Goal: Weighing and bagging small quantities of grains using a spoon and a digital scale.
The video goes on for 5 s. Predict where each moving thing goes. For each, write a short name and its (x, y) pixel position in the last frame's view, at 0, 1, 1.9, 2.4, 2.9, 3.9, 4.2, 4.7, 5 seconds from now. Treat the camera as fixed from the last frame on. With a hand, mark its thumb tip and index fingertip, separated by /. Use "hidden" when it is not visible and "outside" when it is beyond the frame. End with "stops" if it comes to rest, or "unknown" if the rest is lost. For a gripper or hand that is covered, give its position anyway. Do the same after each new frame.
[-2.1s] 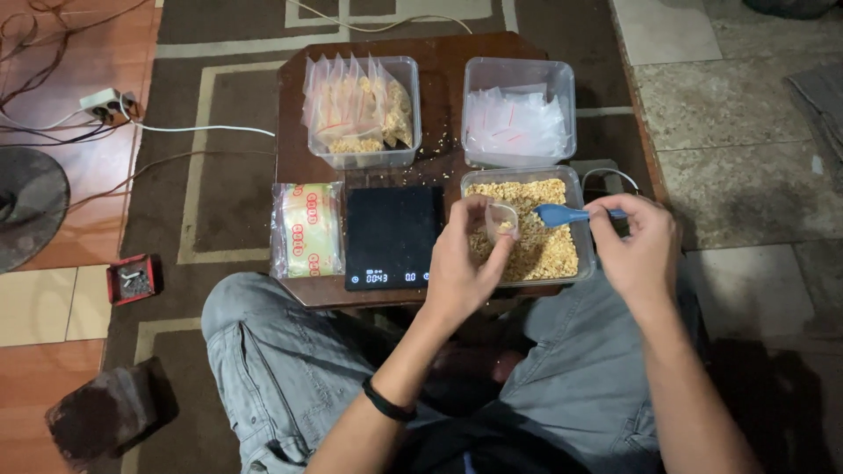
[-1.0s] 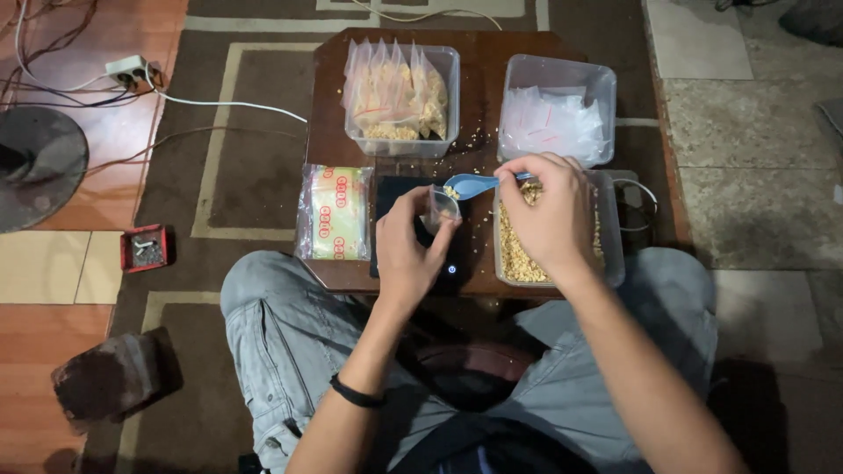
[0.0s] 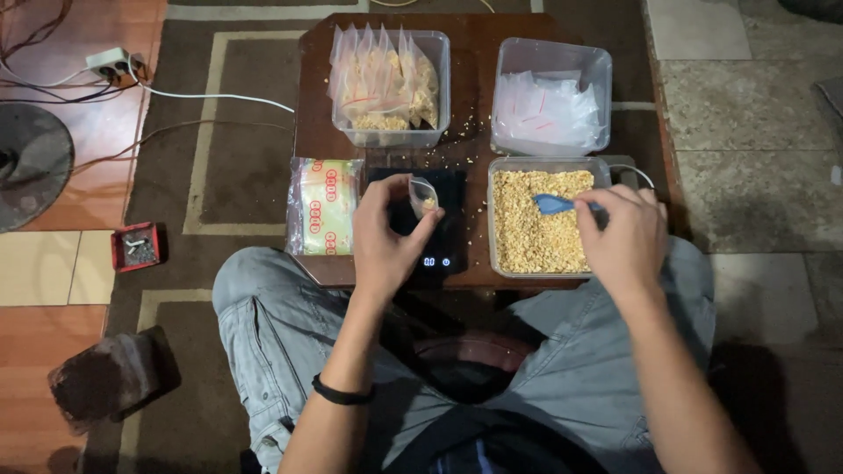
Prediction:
blue plastic spoon: (561, 204) (571, 207) (581, 185) (604, 187) (588, 206) (561, 222) (591, 206) (596, 199) (609, 195)
small clear zip bag with grains: (424, 199) (434, 199) (497, 200) (543, 208) (514, 201) (530, 209) (531, 217) (542, 217) (542, 218)
left hand: (443, 212)/(412, 178) (457, 214)/(424, 185) (501, 219)/(491, 185) (552, 224)/(537, 190) (525, 216)/(505, 179) (540, 225)/(519, 193) (539, 235)/(526, 199) stops
right hand: (580, 208)/(579, 206) (593, 210)/(588, 210) (608, 186)/(603, 179) (634, 192)/(630, 181) (619, 215)/(619, 209) (573, 223)/(571, 220) (620, 216)/(616, 208) (624, 204)/(620, 198) (646, 198)/(649, 200)

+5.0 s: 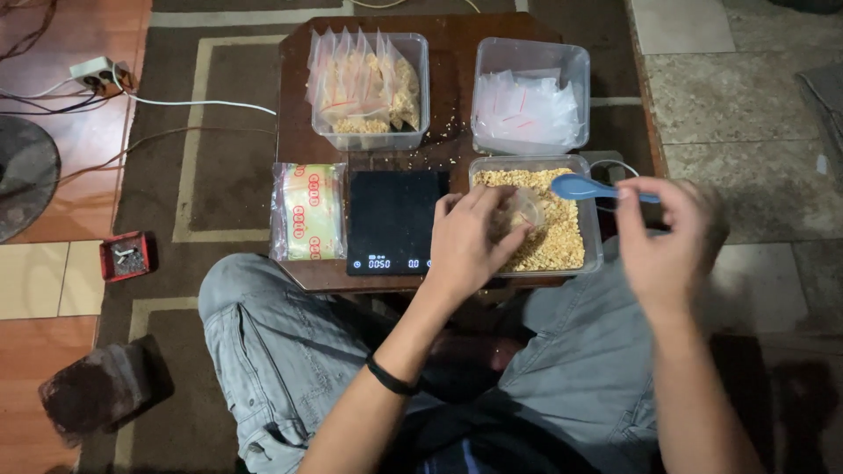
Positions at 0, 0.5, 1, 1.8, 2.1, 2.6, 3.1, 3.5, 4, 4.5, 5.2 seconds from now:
blue plastic spoon: (589, 188) (556, 227) (579, 195) (546, 227) (585, 200) (580, 190) (547, 229) (574, 210) (574, 198) (564, 219) (579, 207)
small clear zip bag with grains: (523, 213) (510, 213) (518, 218) (504, 208) (513, 217) stops
left hand: (526, 229)/(512, 193) (521, 227)/(504, 192) (523, 230)/(509, 194) (514, 222)/(495, 186) (518, 232)/(507, 195) (520, 231)/(507, 193) (520, 232)/(504, 194) (521, 233)/(507, 197) (524, 232)/(509, 193) (522, 230)/(507, 193) (519, 233)/(502, 192)
right hand: (625, 191)/(628, 192) (581, 226)/(577, 225) (616, 197)/(613, 191) (569, 228)/(566, 224) (615, 204)/(614, 192) (615, 202)/(613, 191) (558, 228)/(556, 228) (599, 214)/(595, 209) (603, 204)/(599, 198) (591, 220)/(587, 218) (609, 213)/(607, 203)

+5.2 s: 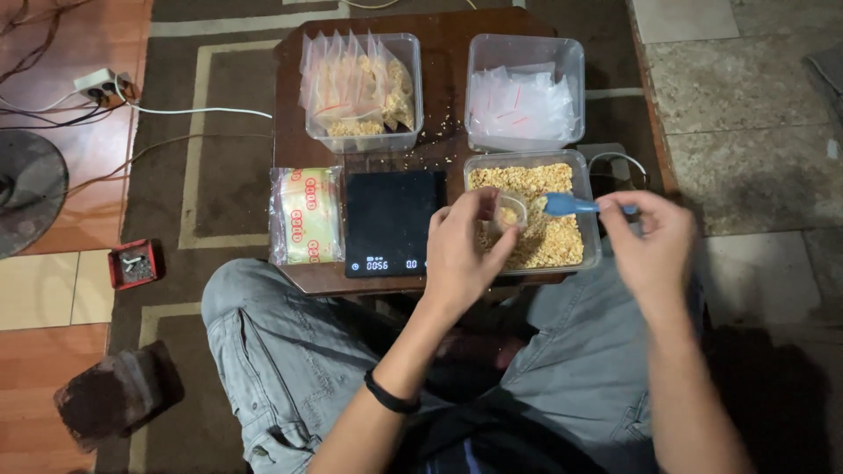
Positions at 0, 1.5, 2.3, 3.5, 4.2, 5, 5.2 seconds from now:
blue plastic spoon: (576, 205) (585, 197) (539, 242) (579, 201) (542, 229) stops
small clear zip bag with grains: (508, 215) (512, 219) (501, 218) (511, 221) (512, 217) (518, 200) (520, 198)
left hand: (515, 234)/(496, 193) (519, 236)/(505, 197) (513, 235)/(493, 197) (517, 241)/(502, 198) (541, 226)/(492, 220) (533, 233)/(506, 224) (525, 224)/(503, 220)
right hand: (607, 210)/(605, 201) (623, 201)/(618, 193) (557, 241)/(556, 239) (615, 211)/(610, 202) (524, 256)/(523, 199) (519, 214)/(523, 184) (522, 211)/(531, 193)

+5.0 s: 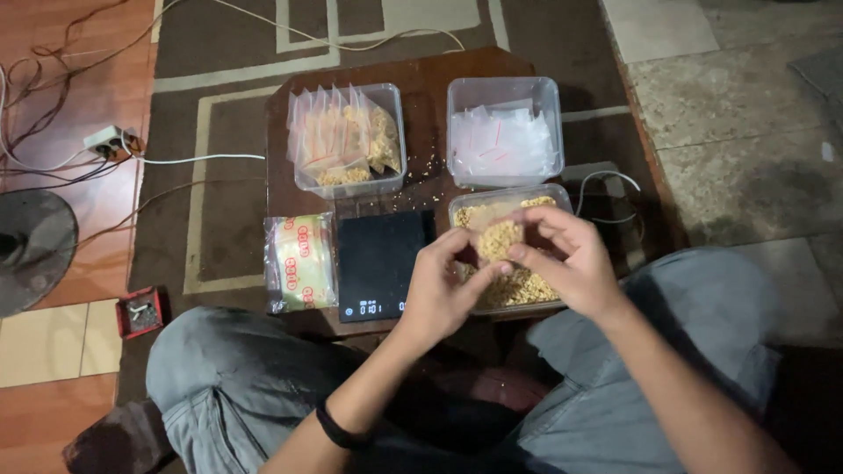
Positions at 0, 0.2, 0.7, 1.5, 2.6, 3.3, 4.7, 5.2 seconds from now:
small clear zip bag with grains: (497, 237) (499, 235) (499, 231) (499, 242) (487, 245) (361, 160) hidden hidden
left hand: (512, 270)/(486, 261) (504, 262)/(482, 258) (499, 256)/(478, 263) (501, 253)/(483, 243) (472, 227)/(469, 229) (376, 161)/(372, 157) unknown
right hand: (499, 250)/(502, 219) (503, 246)/(512, 227) (500, 245)/(509, 225) (509, 230)/(504, 223) (527, 217)/(520, 218) (587, 176)/(586, 215) (561, 179)/(568, 201) (582, 183)/(582, 202)

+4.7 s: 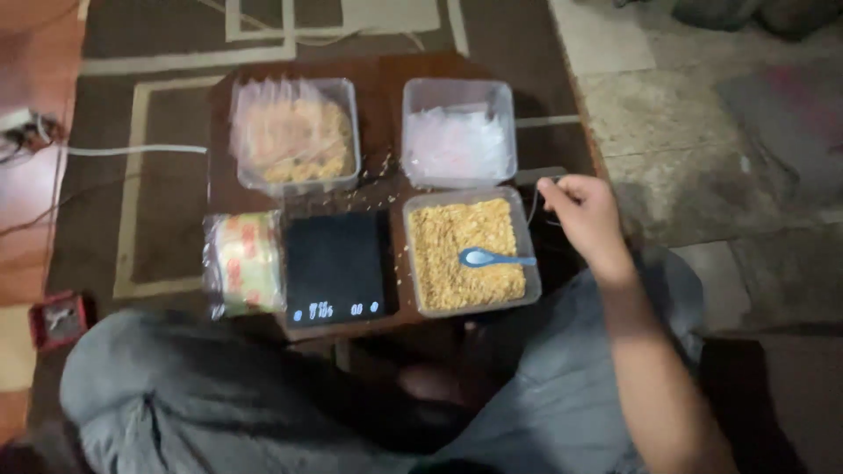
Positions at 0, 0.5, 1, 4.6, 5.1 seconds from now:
small empty clear zip bag: hidden hidden hidden (509, 82) (502, 190)
right hand: (544, 187)/(549, 210) (564, 193)/(563, 212) (553, 199)/(557, 202) (534, 88)/(540, 72) (522, 181)/(535, 159)

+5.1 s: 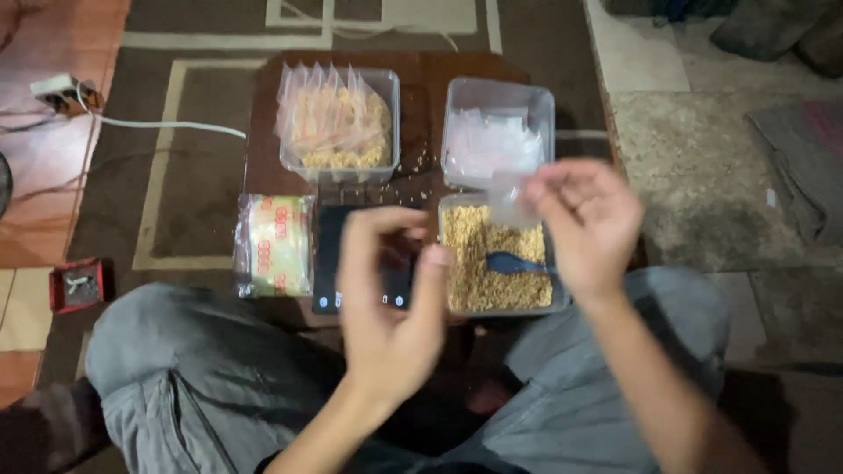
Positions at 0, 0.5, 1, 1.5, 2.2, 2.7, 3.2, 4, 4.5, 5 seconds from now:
small empty clear zip bag: (512, 199) (490, 251) (496, 253) (488, 256) (483, 254) (489, 244) (494, 255) (489, 254) (489, 255) (484, 241)
left hand: (432, 258)/(419, 224) (478, 242)/(480, 243) (488, 262)/(497, 244) (487, 263)/(485, 249) (479, 260)/(483, 258) (476, 243)/(481, 243) (490, 274)/(483, 274) (501, 276)/(484, 233) (464, 245)/(463, 230) (479, 257)/(451, 209)
right hand: (532, 192)/(545, 171) (503, 238)/(507, 223) (495, 252)/(495, 238) (489, 257)/(493, 244) (485, 257)/(489, 242) (494, 252)/(489, 232) (500, 262)/(493, 224) (517, 249)/(519, 233) (525, 238)/(518, 248) (512, 242)/(517, 253)

